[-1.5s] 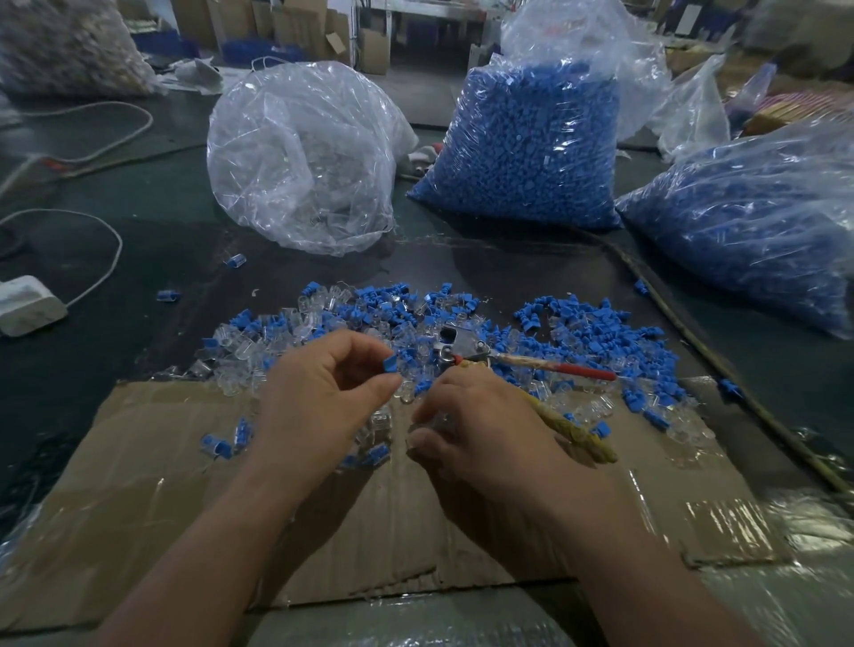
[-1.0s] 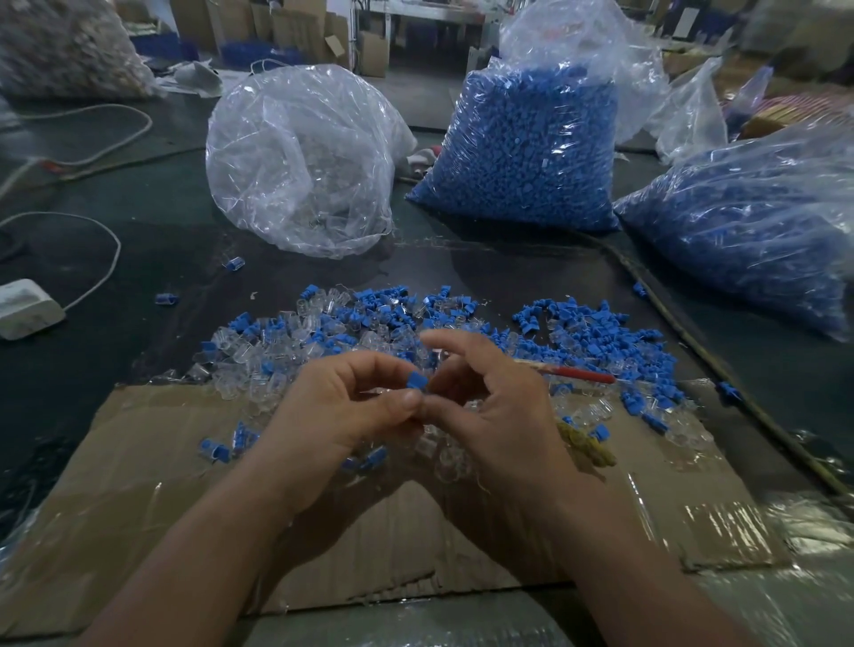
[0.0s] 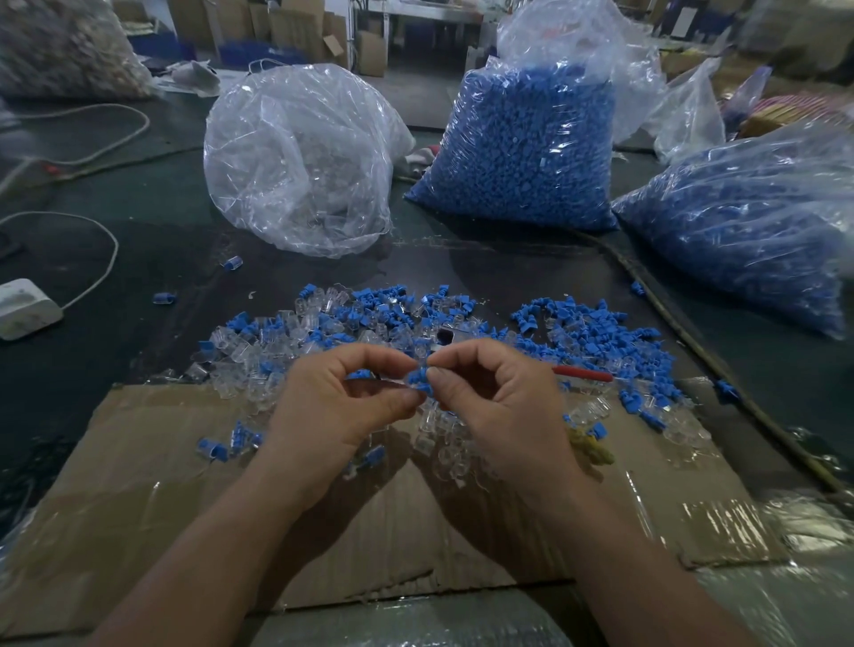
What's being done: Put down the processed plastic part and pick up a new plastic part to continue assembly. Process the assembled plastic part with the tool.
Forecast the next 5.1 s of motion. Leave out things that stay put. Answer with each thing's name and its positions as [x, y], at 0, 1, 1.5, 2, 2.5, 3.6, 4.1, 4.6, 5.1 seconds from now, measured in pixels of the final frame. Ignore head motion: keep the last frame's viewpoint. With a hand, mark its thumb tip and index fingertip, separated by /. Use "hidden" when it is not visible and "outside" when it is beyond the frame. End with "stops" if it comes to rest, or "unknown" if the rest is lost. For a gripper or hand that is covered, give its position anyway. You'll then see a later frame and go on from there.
pliers with red and yellow handles: [558, 376] [558, 376] [558, 376] [558, 376] [558, 376] [492, 373] [491, 359] [471, 335] [439, 348]
small blue and clear plastic part: [419, 378] [419, 374] [414, 379] [412, 391] [409, 392] [403, 382] [399, 367] [373, 343] [367, 335]
left hand: [418, 404]/[418, 368] [420, 390]/[417, 372] [413, 389]/[407, 383] [406, 406]/[408, 394] [409, 406]/[403, 395] [399, 393]/[396, 380] [392, 380]/[392, 373] [371, 354]/[373, 345] [370, 348]/[369, 339]
right hand: [418, 377]/[419, 367] [404, 400]/[407, 357] [412, 407]/[406, 360] [408, 400]/[401, 353] [407, 398]/[402, 358] [494, 440]/[519, 336] [506, 387]/[513, 330] [492, 373]/[497, 342] [450, 383]/[463, 303]

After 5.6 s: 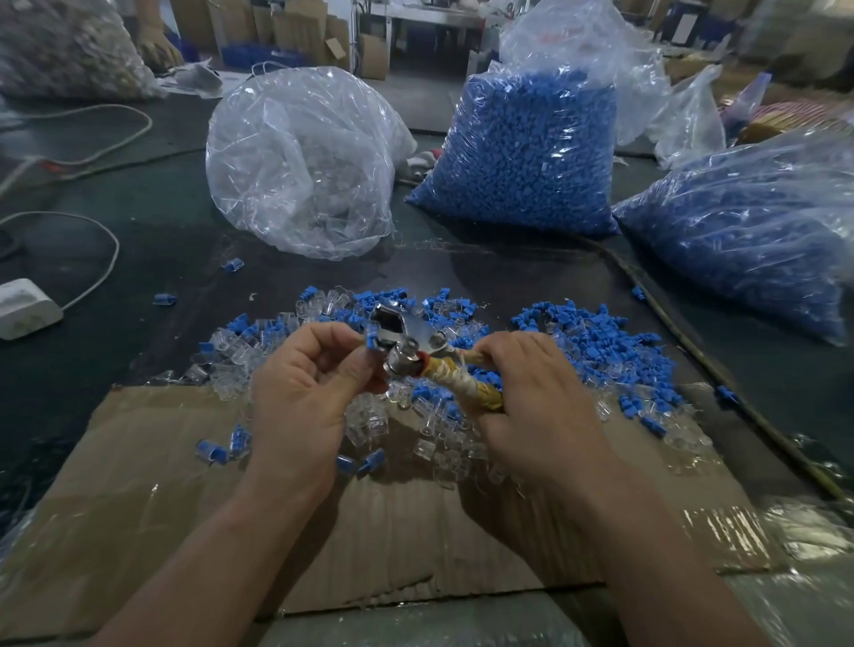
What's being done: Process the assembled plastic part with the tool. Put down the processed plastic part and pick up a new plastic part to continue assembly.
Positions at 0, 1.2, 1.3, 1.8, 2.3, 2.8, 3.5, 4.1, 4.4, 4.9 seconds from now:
pliers with red and yellow handles: [443, 360] [438, 365] [439, 365] [464, 369] [469, 374] [470, 377] [456, 364] stops
left hand: [375, 356]/[371, 345] [378, 354]/[370, 347] [376, 352]/[368, 343] [265, 329]/[296, 321] [270, 392]/[285, 413] [289, 373]/[297, 400] [371, 406]/[375, 410] [410, 466]/[383, 466] [404, 423]/[405, 406] [410, 389]/[381, 316]
right hand: [447, 387]/[463, 360] [449, 389]/[462, 377] [447, 389]/[460, 373] [463, 389]/[486, 341] [461, 412]/[495, 346] [462, 418]/[497, 344] [417, 401]/[425, 404] [457, 383]/[449, 375] [440, 396]/[439, 385] [438, 398]/[436, 385]

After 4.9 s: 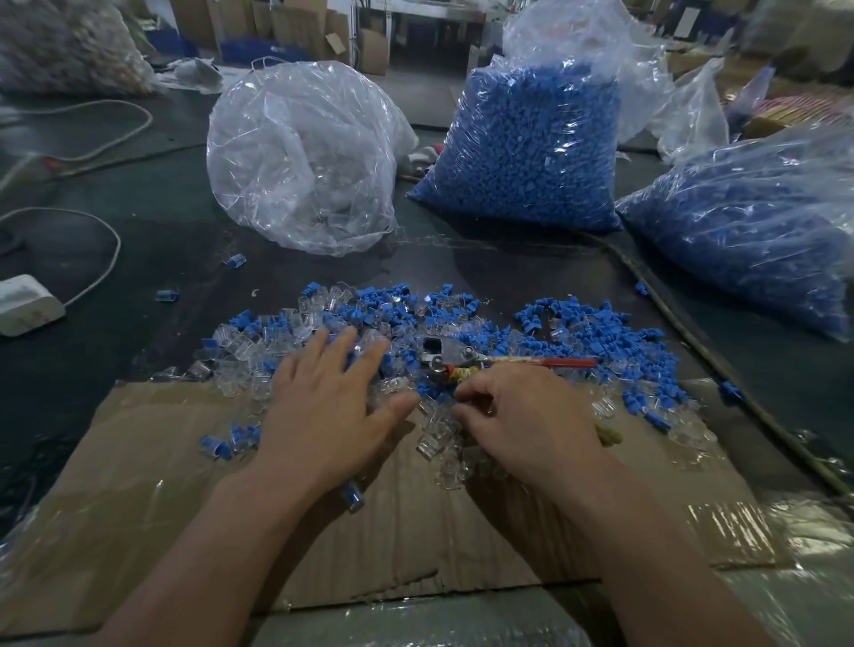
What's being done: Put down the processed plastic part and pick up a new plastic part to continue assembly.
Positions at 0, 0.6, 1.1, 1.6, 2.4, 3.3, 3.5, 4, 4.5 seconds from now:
small blue and clear plastic part: hidden hidden hidden hidden [467, 351] [426, 362] [420, 365] [428, 374] [420, 381]
left hand: [413, 385]/[383, 311] [381, 382]/[396, 325] [387, 376]/[394, 366] [410, 385]/[424, 348] [438, 409]/[442, 367] [413, 379]/[433, 332] [420, 381]/[417, 362] [423, 387]/[426, 374] [413, 384]/[411, 380]
right hand: [441, 394]/[439, 381] [440, 388]/[444, 382] [438, 384]/[434, 377] [418, 391]/[405, 356] [466, 353]/[450, 330] [433, 365]/[432, 338] [430, 365]/[423, 350] [417, 392]/[426, 368] [409, 404]/[412, 374]

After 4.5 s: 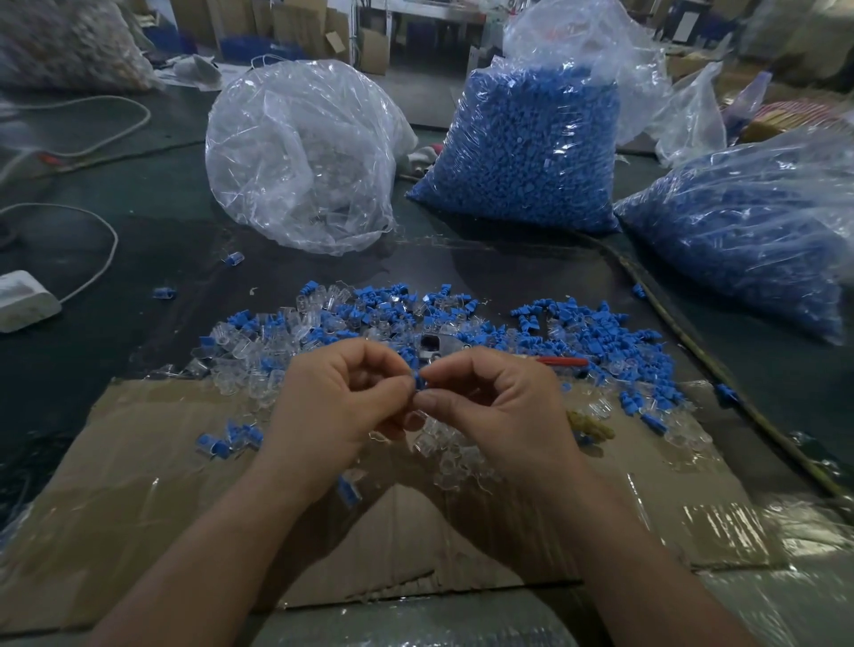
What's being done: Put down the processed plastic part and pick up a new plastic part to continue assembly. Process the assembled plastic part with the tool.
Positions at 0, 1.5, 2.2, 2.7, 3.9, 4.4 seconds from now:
pliers with red and yellow handles: [534, 360] [534, 360] [534, 360] [534, 360] [490, 325] [437, 343]
small blue and clear plastic part: [419, 380] [414, 388] [416, 389] [412, 392] [390, 352] [363, 323]
left hand: [412, 384]/[411, 379] [416, 400]/[419, 400] [415, 402]/[416, 396] [410, 397]/[409, 392] [384, 360]/[388, 355] [364, 332]/[369, 325]
right hand: [408, 403]/[412, 374] [413, 393]/[404, 363] [414, 385]/[401, 370] [409, 403]/[415, 356] [496, 355]/[516, 323] [456, 380]/[466, 309]

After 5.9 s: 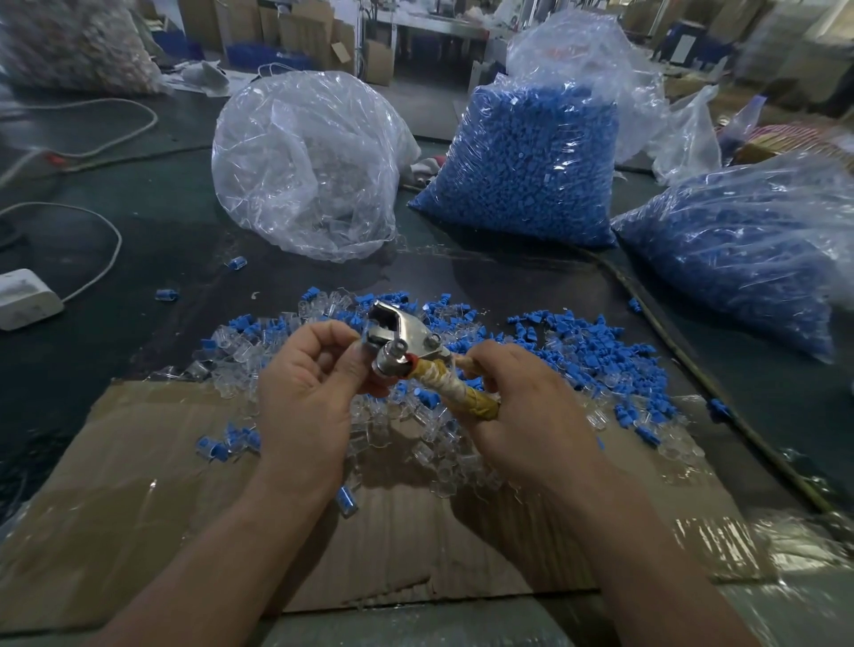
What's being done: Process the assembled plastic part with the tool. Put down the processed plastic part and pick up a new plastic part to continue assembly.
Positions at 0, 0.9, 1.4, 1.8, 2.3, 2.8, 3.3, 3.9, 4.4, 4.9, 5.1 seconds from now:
pliers with red and yellow handles: [430, 363] [504, 348] [507, 353] [506, 371] [497, 375] [532, 374] stops
left hand: [371, 345]/[373, 340] [296, 421]/[307, 412] [370, 377]/[372, 367] [411, 422]/[411, 388] [425, 396]/[420, 386] [407, 406]/[407, 412] [393, 371]/[395, 385] [398, 370]/[401, 378] [406, 376]/[410, 377] [409, 380]/[415, 378] [411, 383]/[411, 380]
right hand: [435, 395]/[456, 377] [495, 376]/[535, 334] [497, 386]/[542, 339] [494, 397]/[538, 354] [481, 415]/[528, 355] [433, 376]/[440, 345] [407, 392]/[414, 386] [423, 367]/[425, 380] [417, 379]/[430, 394] [411, 387]/[401, 342] [408, 392]/[402, 350]

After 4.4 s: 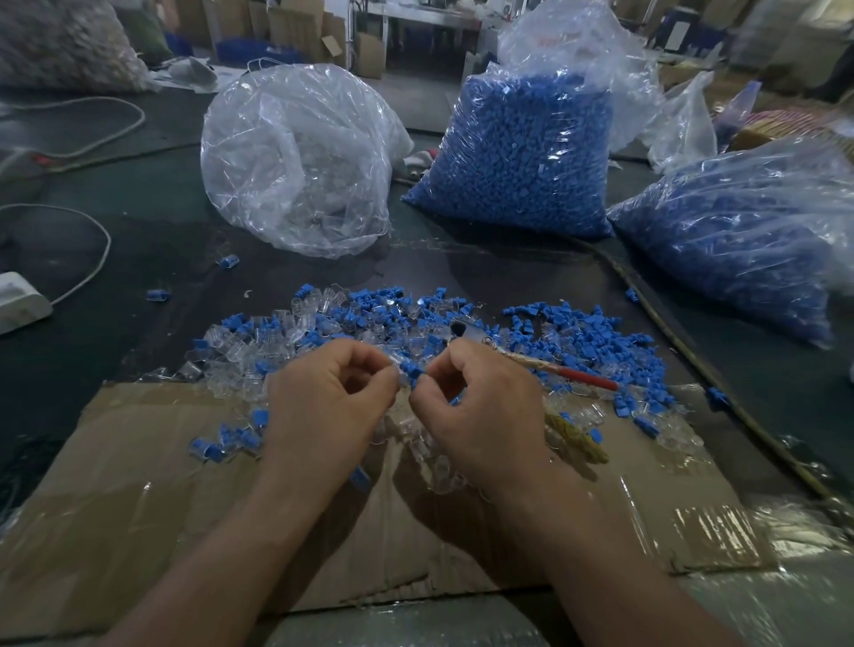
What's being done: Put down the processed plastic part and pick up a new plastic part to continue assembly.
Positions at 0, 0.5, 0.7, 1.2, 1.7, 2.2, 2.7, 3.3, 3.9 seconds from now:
small blue and clear plastic part: [412, 375] [412, 368] [411, 372] [404, 380] [405, 385] [409, 386] [411, 394] [415, 385] [414, 386]
left hand: [401, 371]/[404, 372] [404, 376]/[409, 373] [405, 378]/[405, 375] [402, 389]/[398, 390] [406, 396]/[396, 392] [407, 400]/[402, 393] [407, 405]/[407, 408] [410, 427]/[411, 400] [412, 421]/[413, 396]
right hand: [411, 375]/[425, 389] [406, 382]/[394, 337] [403, 388]/[395, 345] [403, 390]/[398, 351] [402, 396]/[394, 356] [399, 402]/[394, 356] [410, 401]/[398, 364] [419, 387]/[409, 359] [419, 390]/[409, 362]

